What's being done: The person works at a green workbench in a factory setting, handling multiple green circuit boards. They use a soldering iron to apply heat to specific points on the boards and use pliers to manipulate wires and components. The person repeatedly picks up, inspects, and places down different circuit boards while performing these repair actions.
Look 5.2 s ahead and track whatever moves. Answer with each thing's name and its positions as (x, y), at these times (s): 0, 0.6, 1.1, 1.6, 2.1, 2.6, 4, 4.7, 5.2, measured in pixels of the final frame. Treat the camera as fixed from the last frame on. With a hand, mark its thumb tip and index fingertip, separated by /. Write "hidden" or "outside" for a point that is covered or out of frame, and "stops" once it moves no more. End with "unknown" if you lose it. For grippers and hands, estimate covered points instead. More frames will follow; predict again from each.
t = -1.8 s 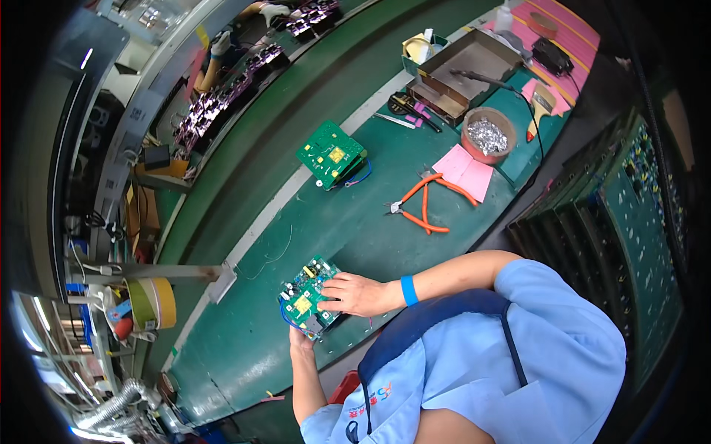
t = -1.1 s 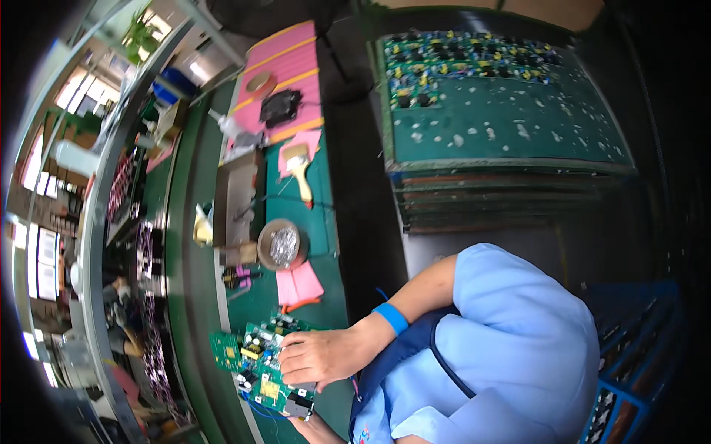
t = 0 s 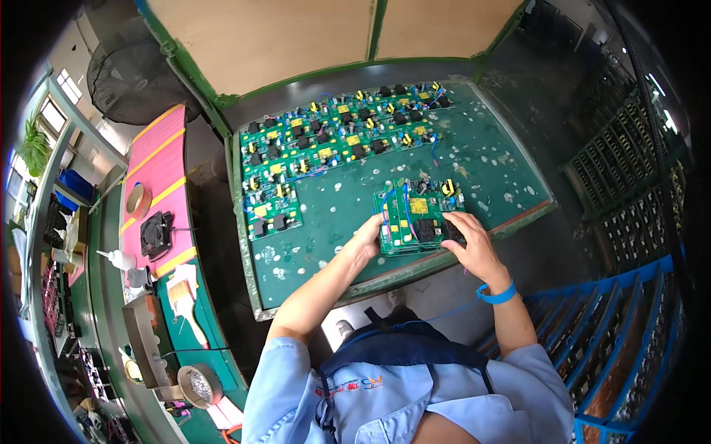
green circuit board: (422, 211) (451, 153) (450, 130) (444, 125) (450, 123) stops
green circuit board: hidden (401, 225) (415, 215) (410, 217) (329, 191) stops
green circuit board: hidden hidden hidden hidden (406, 218) (404, 220) (404, 219) (409, 164) (389, 171)
left hand: (392, 209)/(402, 213) (365, 231)/(371, 229) (393, 251)/(385, 220) (389, 261)/(388, 232) (324, 221)/(311, 202) (317, 230)/(311, 208) (318, 226)/(309, 207) (353, 226)/(339, 217) (398, 238)/(388, 244)
right hand: (445, 243)/(446, 215) (470, 183)/(469, 161) (465, 146)/(462, 132) (459, 137)/(458, 122) (425, 259)/(414, 230) (424, 249)/(415, 235) (426, 248)/(419, 235) (429, 184)/(424, 169) (412, 186)/(404, 173)

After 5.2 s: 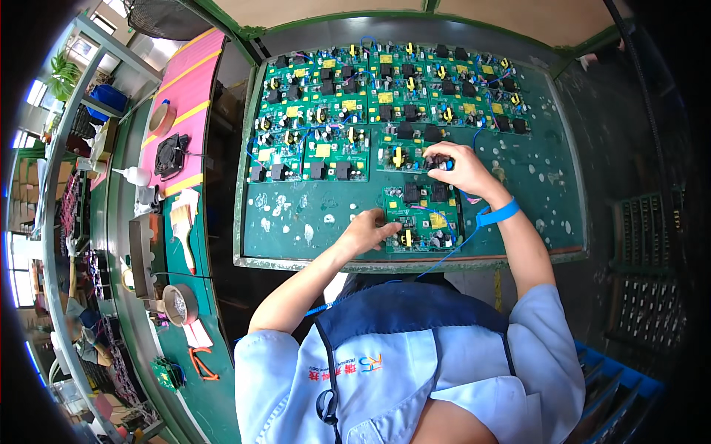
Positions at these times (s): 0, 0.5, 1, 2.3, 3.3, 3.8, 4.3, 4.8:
green circuit board: (422, 216) (422, 215) (426, 215) (471, 154) (465, 151) stops
green circuit board: hidden hidden hidden (425, 222) (425, 222) (425, 223) (421, 223) (509, 169)
left hand: (399, 225)/(388, 225) (397, 227)/(392, 230) (395, 224)/(394, 233) (443, 99)/(446, 102) (386, 179)/(387, 154) (339, 187)/(333, 160) (339, 179)/(335, 155) (375, 176)/(371, 150)
right hand: (432, 175)/(428, 156) (420, 177)/(415, 163) (455, 261)/(452, 226) (483, 188)/(482, 176) (477, 178)/(475, 169) (447, 257)/(443, 231) (437, 258)/(428, 243) (525, 210)/(528, 197)

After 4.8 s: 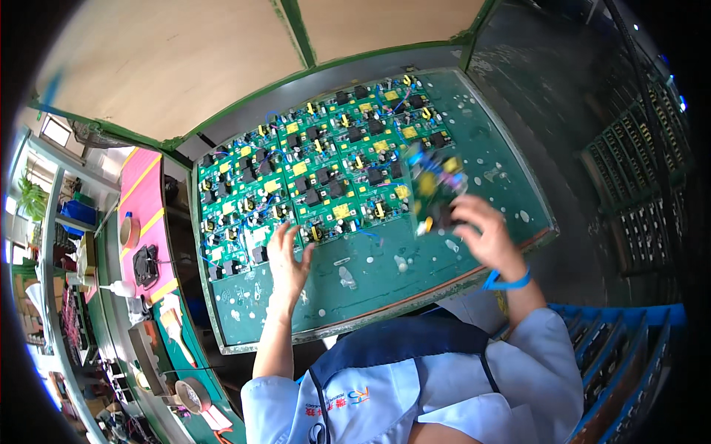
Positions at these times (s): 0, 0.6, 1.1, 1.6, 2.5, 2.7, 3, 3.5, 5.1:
green circuit board: (437, 191) (443, 178) (442, 174) (454, 170) (454, 170) (454, 170) (454, 170) (454, 170) hidden
left hand: (311, 247)/(297, 227) (388, 225)/(379, 193) (386, 223)/(375, 203) (363, 249)/(346, 231) (289, 393)/(283, 386) (324, 247)/(309, 224) (331, 241)/(319, 221) (327, 240)/(315, 219) (275, 389)/(276, 386)
right hand: (460, 230)/(456, 217) (470, 197)/(462, 188) (468, 192)/(457, 181) (356, 323)/(349, 321) (395, 222)/(385, 200) (391, 219)/(382, 197) (393, 221)/(383, 199) (391, 219)/(382, 199) (185, 381)/(180, 379)

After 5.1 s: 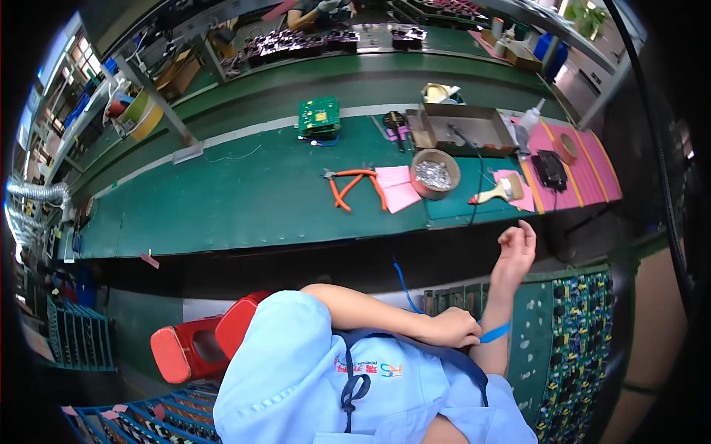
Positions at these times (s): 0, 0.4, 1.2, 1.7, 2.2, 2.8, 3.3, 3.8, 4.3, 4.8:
green circuit board: (319, 114) (319, 114) (321, 121) (305, 108) (297, 119) (290, 123) (291, 126) (292, 129) (289, 143) (283, 146)
left hand: (478, 344)/(474, 339) (373, 234)/(384, 233) (306, 140)/(307, 137) (287, 133)/(288, 124) (279, 143)/(282, 132) (267, 149)/(276, 135) (267, 144)/(276, 136) (271, 149)/(276, 139) (260, 152)/(268, 142) (256, 150)/(269, 147)
right hand: (513, 232)/(514, 224) (318, 208)/(318, 201) (345, 130)/(347, 128) (325, 125)/(332, 119) (321, 138)/(329, 132) (296, 162)/(316, 141) (297, 162)/(316, 143) (296, 164)/(317, 144) (335, 143)/(340, 137) (322, 145)/(321, 144)

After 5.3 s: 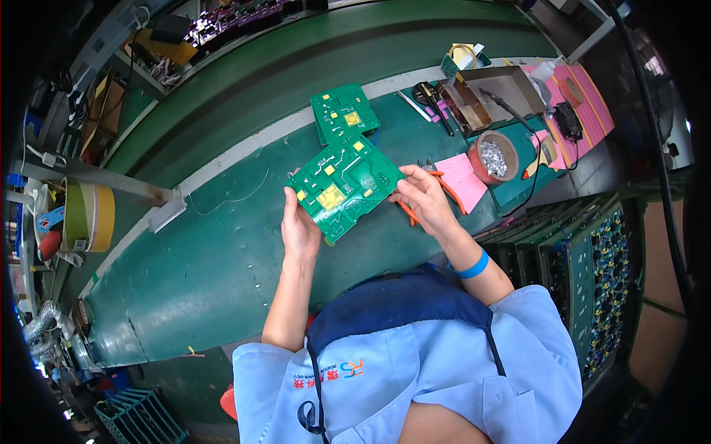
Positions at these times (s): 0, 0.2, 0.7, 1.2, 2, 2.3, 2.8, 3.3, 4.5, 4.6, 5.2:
green circuit board: (345, 184) (341, 188) (335, 190) (328, 189) (321, 190) (314, 193) (312, 195) (329, 202) (319, 214) stops
green circuit board: (344, 113) (344, 113) (344, 113) (344, 113) (344, 113) (344, 113) (344, 113) (344, 113) (344, 113) (344, 113) (313, 108)
left hand: (285, 189)/(304, 171) (281, 190)/(300, 172) (285, 188)/(302, 172) (281, 190)/(306, 177) (281, 174)/(312, 174) (272, 173)/(308, 173) (275, 179)/(305, 181) (322, 241)/(326, 219) (304, 219)/(301, 223) (303, 219)/(301, 224) (300, 217)/(289, 211)
right hand: (401, 182)/(393, 174) (396, 191)/(390, 179) (398, 187)/(390, 181) (398, 191)/(389, 184) (387, 193)/(379, 186) (383, 195)/(375, 188) (379, 193)/(370, 190) (381, 183)/(374, 177) (380, 123)/(379, 124) stops

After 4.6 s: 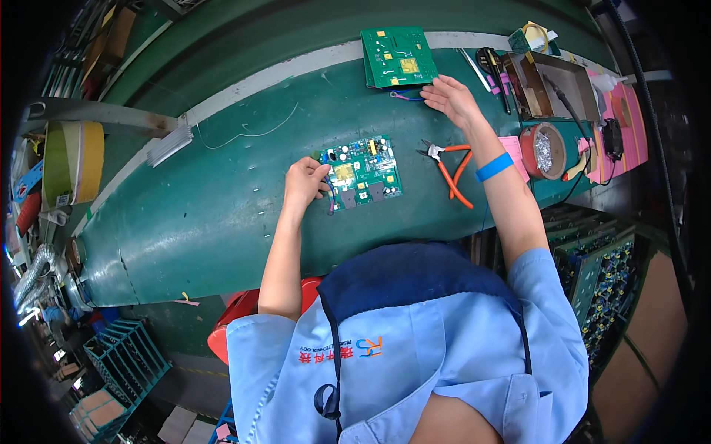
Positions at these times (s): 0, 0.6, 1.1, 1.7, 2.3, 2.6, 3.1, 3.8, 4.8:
green circuit board: (361, 172) (366, 172) (373, 189) stops
green circuit board: (399, 57) (398, 55) (401, 51) (391, 62) (380, 78) (384, 82) (354, 124) (335, 134) (349, 139)
orange-handled cutting pliers: (447, 164) (447, 164) (447, 164) (447, 164) (447, 164) (447, 164) (447, 164) (464, 144) (435, 157)
left hand: (328, 166)/(325, 170) (326, 163)/(313, 154) (317, 155)/(312, 152) (313, 163)/(305, 158) outside (405, 372)/(411, 369) (342, 135)/(350, 114) (312, 139)/(329, 122) (323, 128)/(350, 120)
right hand: (436, 78)/(433, 77) (437, 78)/(432, 75) (443, 75)/(431, 71) (450, 98)/(433, 87) (448, 113)/(428, 99) (451, 119)/(432, 104) (439, 169)/(447, 130) (459, 166)/(468, 139) (455, 173)/(452, 145)

